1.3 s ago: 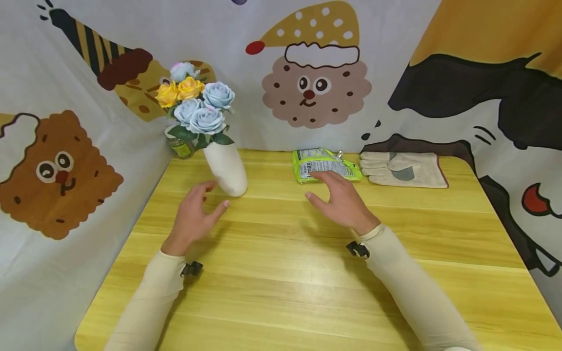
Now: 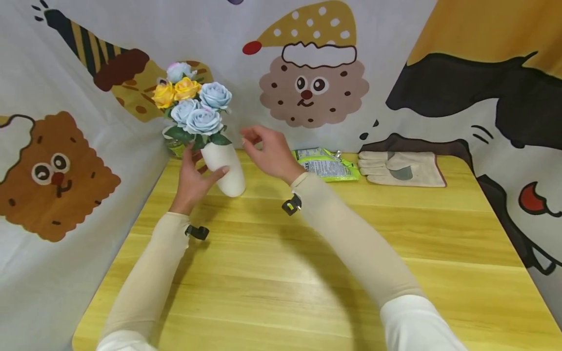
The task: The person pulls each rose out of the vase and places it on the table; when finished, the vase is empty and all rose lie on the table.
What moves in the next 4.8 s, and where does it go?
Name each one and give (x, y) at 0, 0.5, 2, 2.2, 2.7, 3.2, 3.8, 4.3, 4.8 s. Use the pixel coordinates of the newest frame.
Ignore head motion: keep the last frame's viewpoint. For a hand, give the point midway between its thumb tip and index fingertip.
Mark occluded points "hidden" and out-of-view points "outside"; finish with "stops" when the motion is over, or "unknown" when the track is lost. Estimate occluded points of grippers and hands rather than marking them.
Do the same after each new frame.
light blue rose: (204, 121) (204, 121) (225, 88) (229, 87) (242, 82) (239, 89) (219, 88) (234, 69) (221, 79)
right hand: (242, 137) (218, 137) (221, 115) (224, 114) (230, 111) (225, 104) (213, 105) (221, 99) (216, 109)

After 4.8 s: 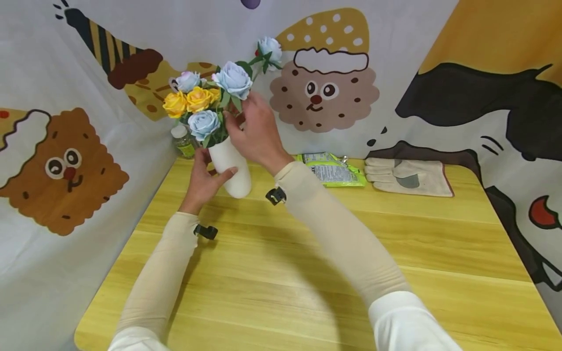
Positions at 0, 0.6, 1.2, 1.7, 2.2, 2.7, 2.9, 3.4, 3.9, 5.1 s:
light blue rose: (234, 82) (281, 65) (355, 86) (354, 118) (329, 145) (306, 176) (301, 188) (292, 195) (272, 192) (259, 196)
right hand: (228, 111) (256, 93) (321, 102) (328, 138) (317, 168) (303, 197) (298, 208) (288, 216) (269, 214) (260, 197)

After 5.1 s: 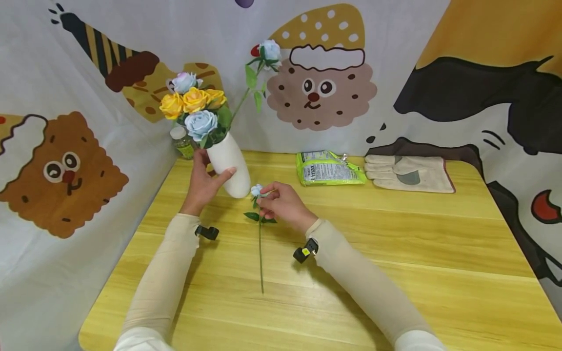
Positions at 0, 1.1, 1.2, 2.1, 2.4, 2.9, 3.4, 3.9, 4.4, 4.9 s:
light blue rose: (270, 53) (269, 52) (268, 51) (310, 74) (328, 86) (354, 121) (348, 131) (325, 140) (304, 160) (292, 177)
right hand: (259, 197) (237, 110) (237, 107) (258, 104) (269, 107) (292, 123) (297, 151) (295, 174) (295, 194) (291, 211)

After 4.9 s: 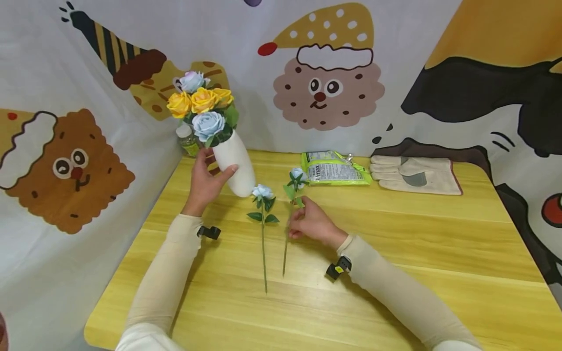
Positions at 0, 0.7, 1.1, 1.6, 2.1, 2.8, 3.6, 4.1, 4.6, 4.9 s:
light blue rose: (297, 176) (288, 189) (282, 189) stops
light blue rose: (208, 126) (208, 126) (208, 126) (208, 126) (208, 126) (208, 126) (219, 118) (251, 94) (304, 89) (334, 102)
right hand: (296, 211) (287, 226) (290, 212) (272, 189) (248, 161) (220, 138) (224, 132) (243, 111) (281, 102) (309, 109)

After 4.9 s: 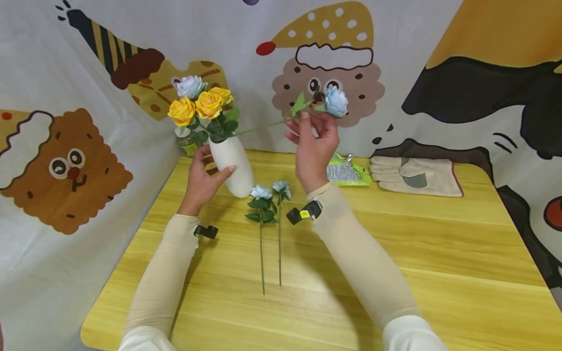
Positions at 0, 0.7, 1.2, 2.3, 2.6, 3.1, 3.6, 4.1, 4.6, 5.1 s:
light blue rose: (333, 102) (356, 110) (335, 131) (301, 180) (299, 190) stops
right hand: (307, 109) (335, 123) (324, 150) (302, 196) (302, 205) (302, 208) (298, 191) (273, 169) (242, 145) (222, 125)

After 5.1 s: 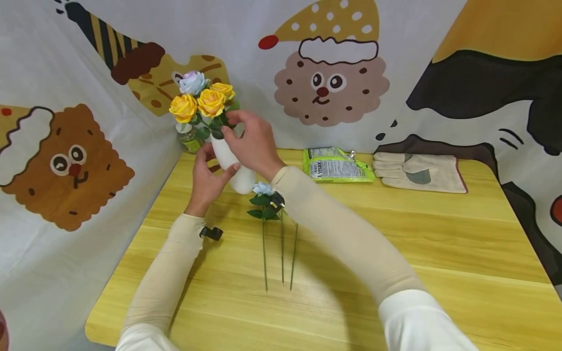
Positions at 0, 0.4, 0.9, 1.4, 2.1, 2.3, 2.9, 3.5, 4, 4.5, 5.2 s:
yellow rose: (211, 102) (212, 103) (218, 95) (255, 80) (328, 80) (353, 83) (360, 105) (338, 134) (329, 169) (320, 186) (319, 188)
right hand: (224, 122) (220, 127) (222, 114) (244, 103) (300, 93) (321, 95) (337, 126) (331, 158) (326, 190) (322, 206) (322, 203)

